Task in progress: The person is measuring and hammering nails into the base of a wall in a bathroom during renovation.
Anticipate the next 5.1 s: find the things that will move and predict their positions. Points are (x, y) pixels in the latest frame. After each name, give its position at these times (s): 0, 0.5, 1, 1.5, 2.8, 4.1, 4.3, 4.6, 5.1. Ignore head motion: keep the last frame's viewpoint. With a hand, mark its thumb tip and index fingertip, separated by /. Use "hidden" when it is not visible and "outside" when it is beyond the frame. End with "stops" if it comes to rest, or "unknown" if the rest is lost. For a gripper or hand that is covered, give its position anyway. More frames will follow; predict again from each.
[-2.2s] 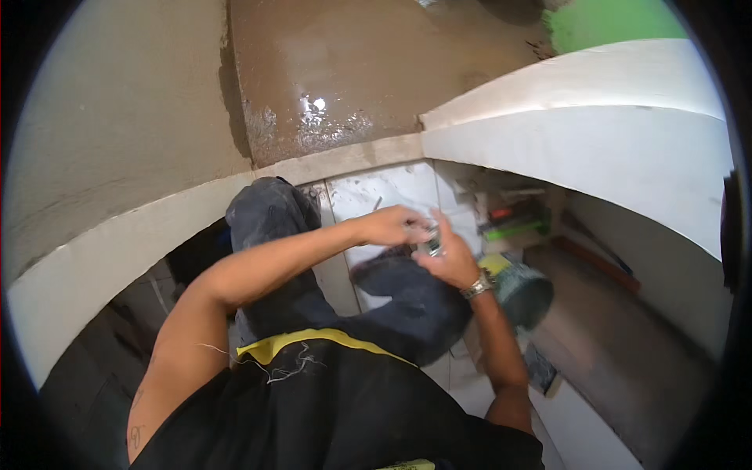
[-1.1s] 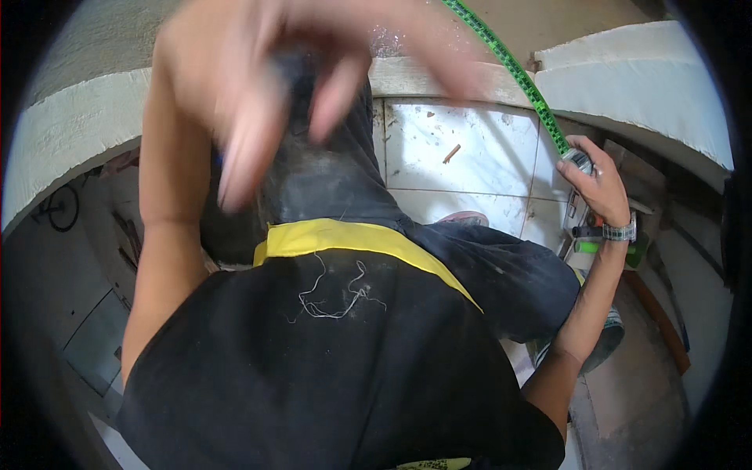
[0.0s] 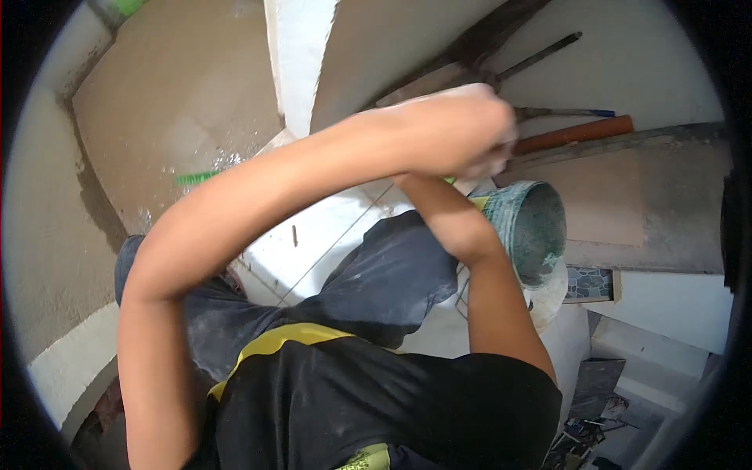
tape measure with green blade: hidden (336, 173) (325, 152) (400, 179) (323, 152) (282, 146) (271, 149) (291, 153) (304, 173)
left hand: (491, 162)/(486, 154) (407, 140)/(403, 126) (246, 147)/(244, 158) (140, 108)/(140, 109) (159, 148)/(162, 143) (168, 90)/(174, 97) (210, 69)/(223, 74) (179, 61)/(184, 68) (113, 106)/(118, 118)
right hand: (347, 140)/(350, 139) (311, 191)/(332, 183) (307, 165)/(316, 150) (438, 192)/(442, 160) (283, 147)/(319, 142) (258, 142)/(278, 135) (251, 146)/(269, 135) (273, 163)/(289, 134) (289, 176)/(297, 164)

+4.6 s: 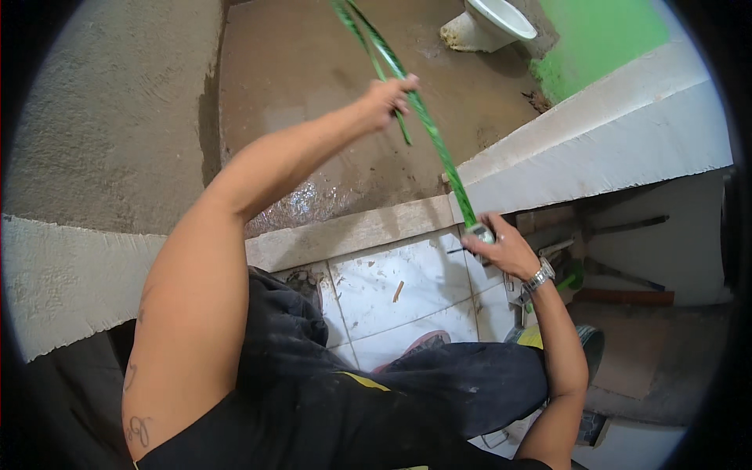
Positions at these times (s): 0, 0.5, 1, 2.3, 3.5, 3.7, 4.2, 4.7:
tape measure with green blade: (479, 239) (482, 262) (373, 184) (438, 193) (428, 172) (428, 173) (432, 169) (434, 169)
left hand: (417, 75)/(413, 84) (308, 52)/(303, 67) (278, 20)/(280, 19) (252, 35)/(243, 38) (246, 71)/(244, 73) stops
right hand: (466, 239)/(479, 219) (474, 259)/(473, 249) (414, 167)/(400, 183) (447, 203)/(445, 201) (435, 135)/(427, 150) (435, 135)/(428, 150) (440, 130)/(432, 143) (443, 128)/(435, 141)

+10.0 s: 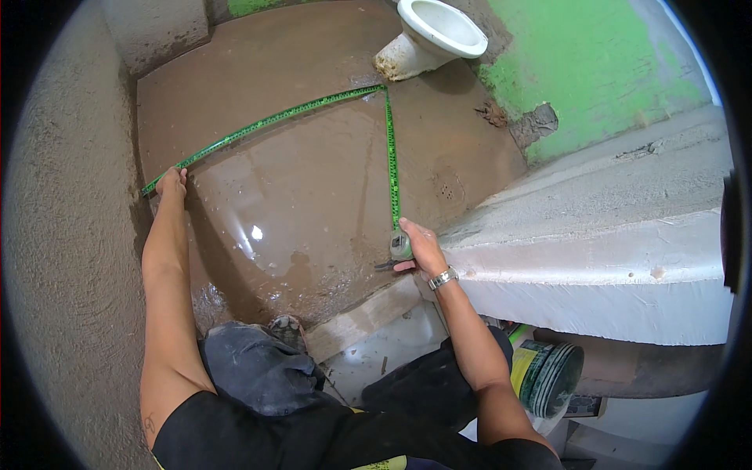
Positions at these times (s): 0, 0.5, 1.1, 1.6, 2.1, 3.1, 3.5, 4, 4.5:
tape measure with green blade: (401, 246) (399, 246) (397, 246) (399, 247) (398, 247) (379, 329) (378, 336) (365, 328) (359, 327)
left hand: (177, 165)/(175, 166) (176, 165)/(174, 166) (176, 166)/(175, 167) (176, 166)/(174, 167) (176, 164)/(174, 165) (210, 235)/(210, 233) (196, 270)/(198, 266) stops
right hand: (402, 218)/(396, 225) (401, 219)/(394, 228) (400, 219)/(393, 228) (401, 219)/(394, 227) (401, 220)/(394, 230) (385, 311)/(378, 311) (379, 313)/(377, 317) (382, 297)/(376, 306) (383, 295)/(377, 304)

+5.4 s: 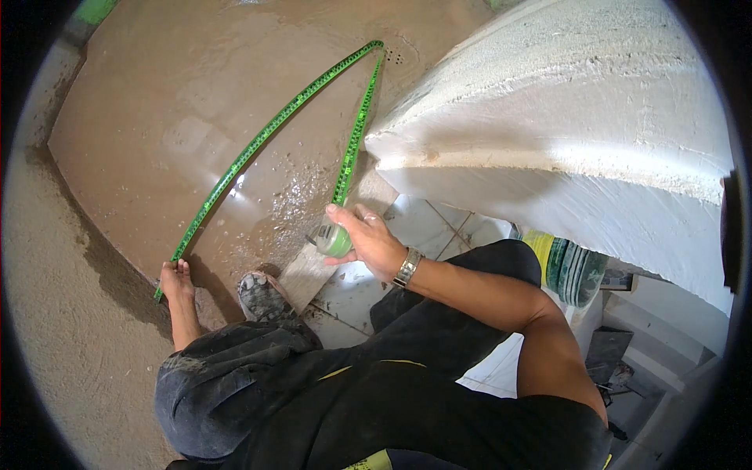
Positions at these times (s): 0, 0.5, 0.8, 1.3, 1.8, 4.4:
left hand: (172, 259)/(170, 258) (171, 258)/(170, 258) (171, 260)/(170, 259) (166, 254)/(165, 255) (93, 235)/(89, 237) unknown
right hand: (332, 208)/(350, 209) (333, 205)/(339, 209) (333, 205)/(347, 211) (335, 214)/(337, 213) (334, 221)/(334, 210) (311, 246)/(310, 223)

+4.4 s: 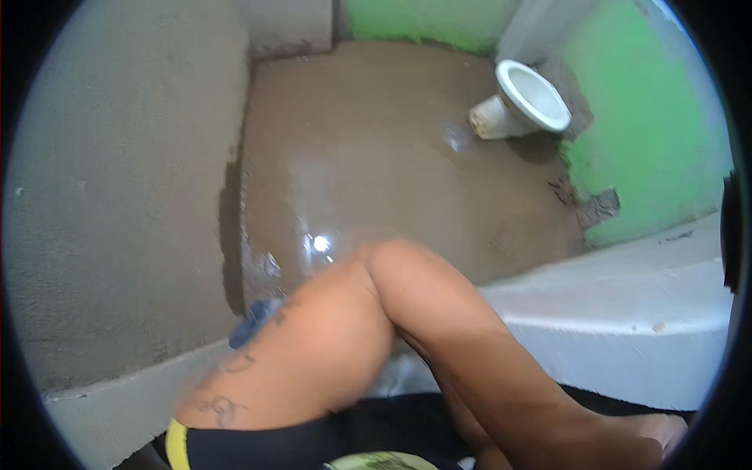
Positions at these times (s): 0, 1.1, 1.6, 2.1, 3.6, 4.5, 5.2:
tape measure with green blade: hidden hidden hidden (549, 433) (471, 383) stops
short pale wooden board: hidden hidden (575, 395) (575, 395) (575, 395) hidden (417, 402)
right hand: (390, 324)/(395, 312) (378, 327)/(384, 315) (366, 334)/(377, 326) (552, 428)/(555, 413) (530, 358)/(543, 357) (552, 395)/(555, 397) (437, 426)/(433, 422)

